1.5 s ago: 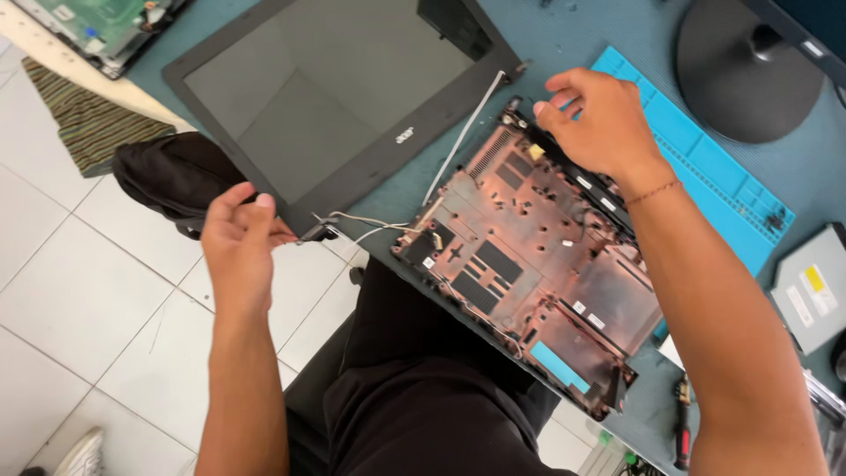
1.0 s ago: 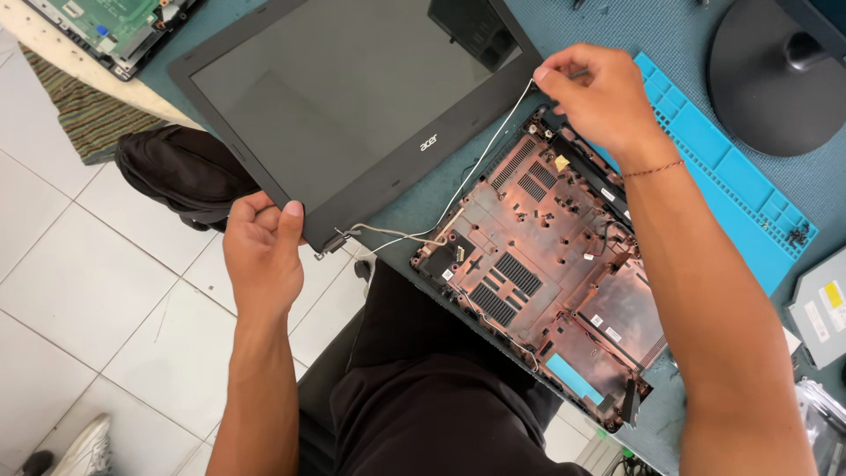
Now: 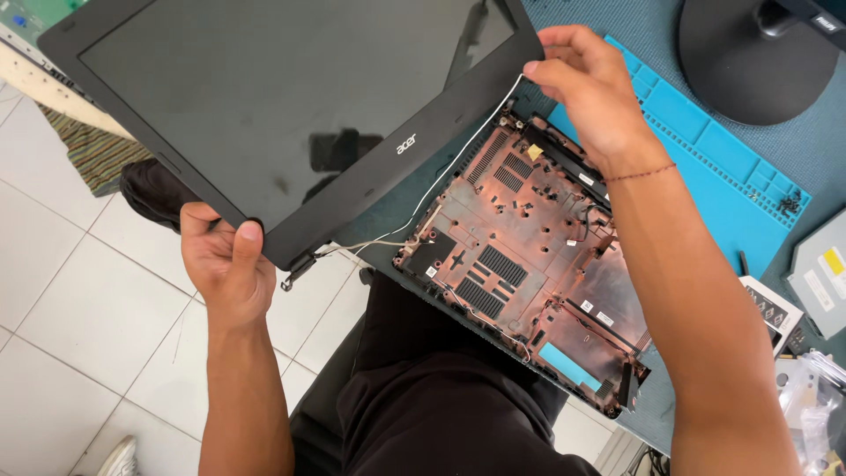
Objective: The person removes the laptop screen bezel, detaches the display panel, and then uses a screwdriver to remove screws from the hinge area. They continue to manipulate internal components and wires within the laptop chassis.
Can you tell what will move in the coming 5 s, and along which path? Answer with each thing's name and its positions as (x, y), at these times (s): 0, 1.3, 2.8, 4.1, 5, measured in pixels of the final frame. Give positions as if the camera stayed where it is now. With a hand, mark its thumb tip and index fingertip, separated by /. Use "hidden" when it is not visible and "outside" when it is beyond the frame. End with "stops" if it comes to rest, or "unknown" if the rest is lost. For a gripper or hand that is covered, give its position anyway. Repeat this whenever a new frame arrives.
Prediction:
Acer laptop screen assembly: (297, 82) outside outside outside hidden
copper-lined laptop bottom chassis: (531, 251) (531, 251) (531, 251) (522, 236) (439, 296)
left hand: (251, 232)/(223, 224) (403, 169)/(468, 122) (612, 275)/(639, 212) (451, 178)/(441, 182) (352, 168)/(346, 176)
right hand: (533, 76)/(537, 51) outside (713, 415)/(676, 333) outside unknown

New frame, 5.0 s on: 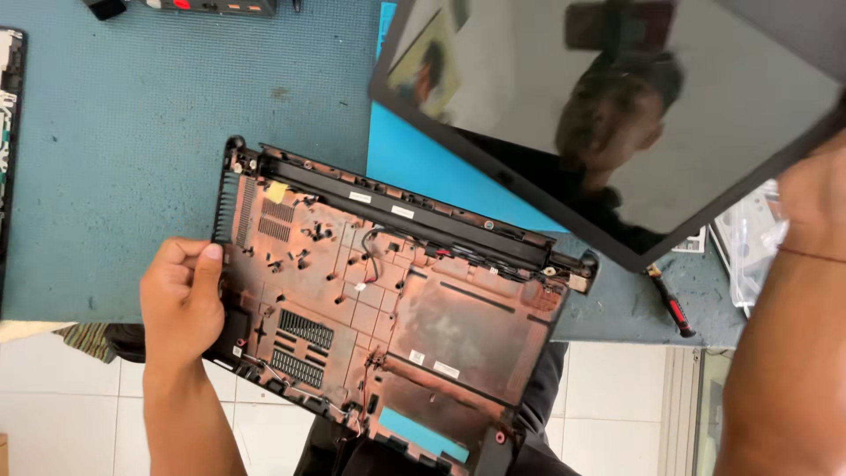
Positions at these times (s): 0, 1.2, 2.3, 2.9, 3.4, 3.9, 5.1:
Acer laptop screen assembly: hidden (429, 203) (455, 168) stops
copper-lined laptop bottom chassis: (390, 304) (401, 285) (411, 256) (417, 262) (417, 262) (415, 243) (435, 239)
left hand: (211, 254)/(216, 262) (247, 235)/(252, 237) (264, 225)/(267, 237) (264, 234)/(261, 254) (264, 237)/(262, 261) (261, 235)/(261, 248) (296, 238)/(287, 239)

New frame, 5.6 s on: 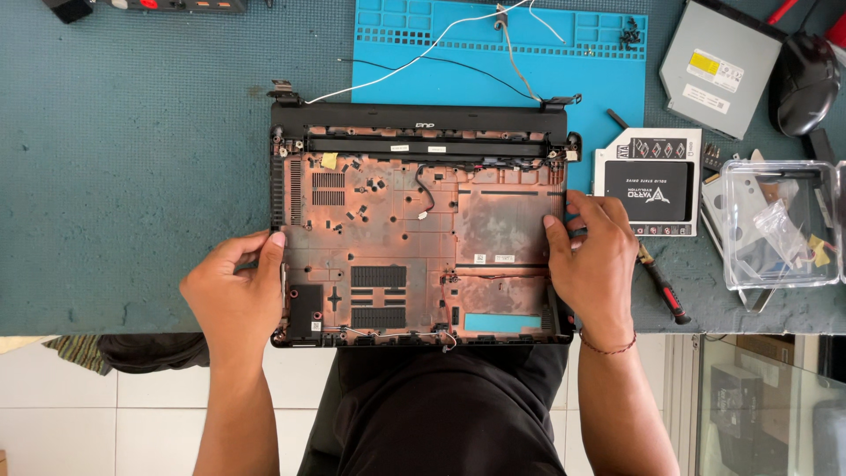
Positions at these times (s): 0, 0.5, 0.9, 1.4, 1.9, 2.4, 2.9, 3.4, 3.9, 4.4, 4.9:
Acer laptop screen assembly: (420, 127) (420, 127) (420, 127) (420, 127) (420, 127) (452, 216) (460, 215) (471, 201) (441, 178) (404, 142) (413, 130)
copper-lined laptop bottom chassis: (423, 241) (423, 243) (413, 252) (294, 271) (198, 280) (203, 281) (262, 259) (290, 263) (305, 273) (341, 310) (348, 317)
left hand: (275, 247)/(267, 249) (263, 246)/(259, 261) (251, 250)/(245, 261) (154, 310)/(157, 292) (61, 338)/(76, 361) (62, 348)/(75, 334) (107, 330)/(115, 311) (135, 316)/(147, 303) (155, 314)/(164, 300) (185, 319)/(194, 301) (201, 320)/(212, 302)
right hand: (554, 226)/(572, 202) (565, 228)/(577, 211) (551, 228)/(565, 203) (565, 184)/(571, 170) (488, 164)/(492, 134) (426, 188)/(455, 124) (425, 174)/(453, 120) (441, 157)/(466, 117) (448, 152)/(483, 111) (444, 146)/(494, 112) (455, 128)/(507, 85)

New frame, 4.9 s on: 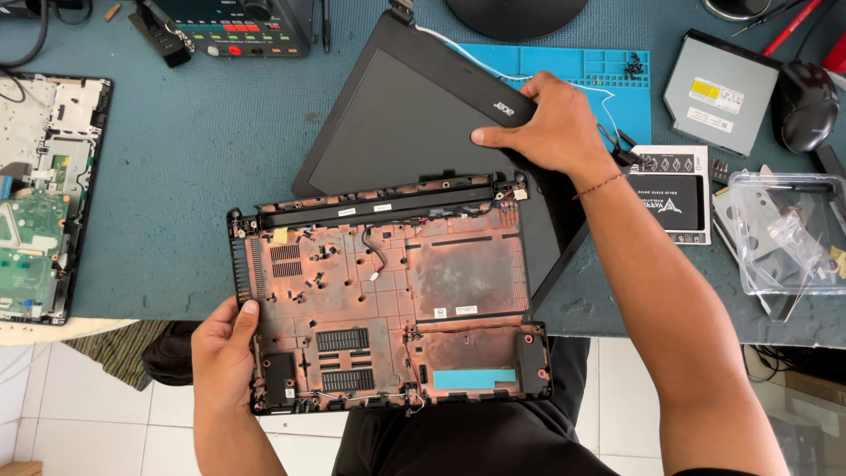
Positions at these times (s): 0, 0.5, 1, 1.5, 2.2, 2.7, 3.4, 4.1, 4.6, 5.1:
Acer laptop screen assembly: (443, 148) (460, 149) hidden hidden (437, 150) (408, 193) (371, 210) (383, 160) (433, 145) (459, 127)
copper-lined laptop bottom chassis: (386, 294) (379, 300) (383, 306) (374, 311) (420, 280) (438, 299) stops
left hand: (253, 310)/(261, 297) (248, 316)/(256, 302) (254, 315)/(264, 302) (239, 314)/(252, 302) (297, 281)/(289, 257) (263, 252)/(286, 244) (306, 202)/(288, 242) (284, 150)/(311, 141) (286, 137)/(326, 123) (310, 103)/(369, 113)
right hand: (479, 144)/(524, 110) (502, 114)/(561, 111) unknown

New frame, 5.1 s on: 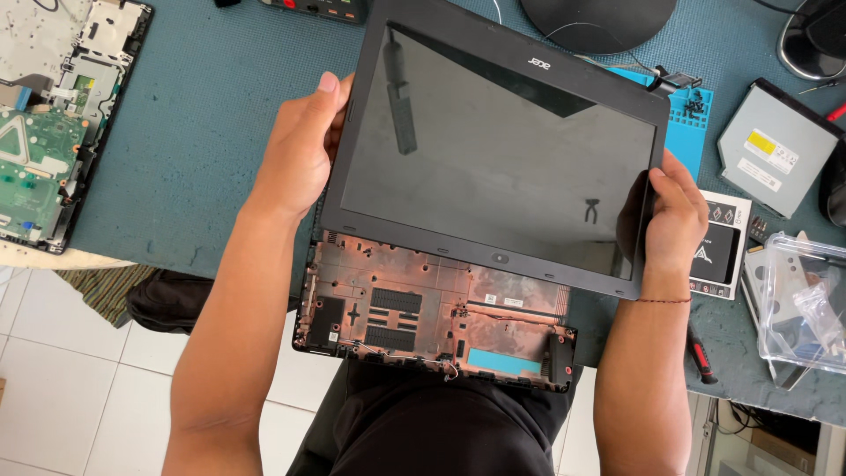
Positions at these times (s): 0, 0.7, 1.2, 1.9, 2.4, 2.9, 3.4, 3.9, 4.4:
Acer laptop screen assembly: (497, 145) (490, 150) (461, 128) (422, 81) (647, 34) (562, 8) (532, 31) (525, 44) outside
left hand: (334, 83)/(397, 101) (345, 116)/(340, 133) (436, 241)/(424, 195) (293, 3)/outside (573, 13)/(472, 38) unknown
right hand: (659, 183)/(663, 157) (651, 182)/(659, 159) (635, 185)/(641, 164) (765, 150)/outside (792, 88)/outside (794, 89)/(821, 31) (767, 84)/(764, 45) (687, 178)/(719, 134) (559, 215)/(570, 125)

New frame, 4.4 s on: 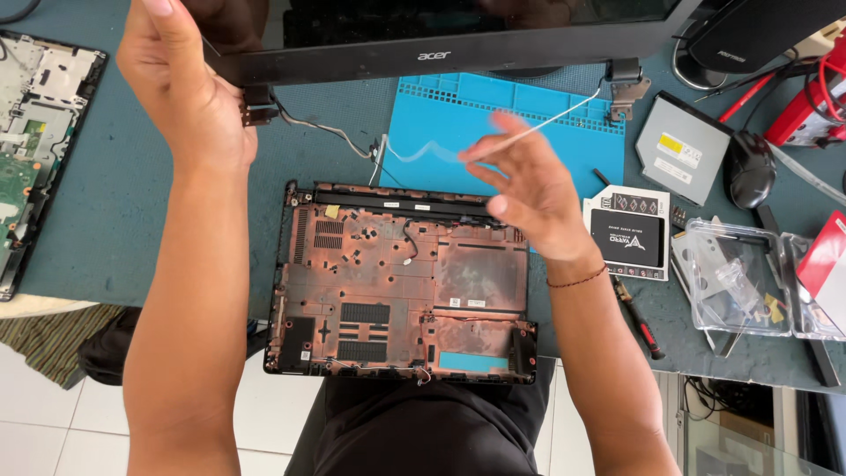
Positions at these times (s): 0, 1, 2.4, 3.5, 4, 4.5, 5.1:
Acer laptop screen assembly: (436, 24) (427, 99) (484, 98) (433, 123) (437, 132) (436, 129) (430, 142)
left hand: (156, 9)/(191, 56) (218, 101)/(223, 148) (372, 233)/(379, 234) (282, 171)/(290, 167) (283, 167)/(292, 150) (278, 173)/(286, 160) (284, 172)/(296, 148)
right hand: (497, 209)/(498, 131) (520, 285)/(518, 252) (659, 154)/(645, 152) (582, 177)/(574, 164) (567, 214)/(614, 161) (567, 204)/(576, 188) (564, 204)/(573, 206)

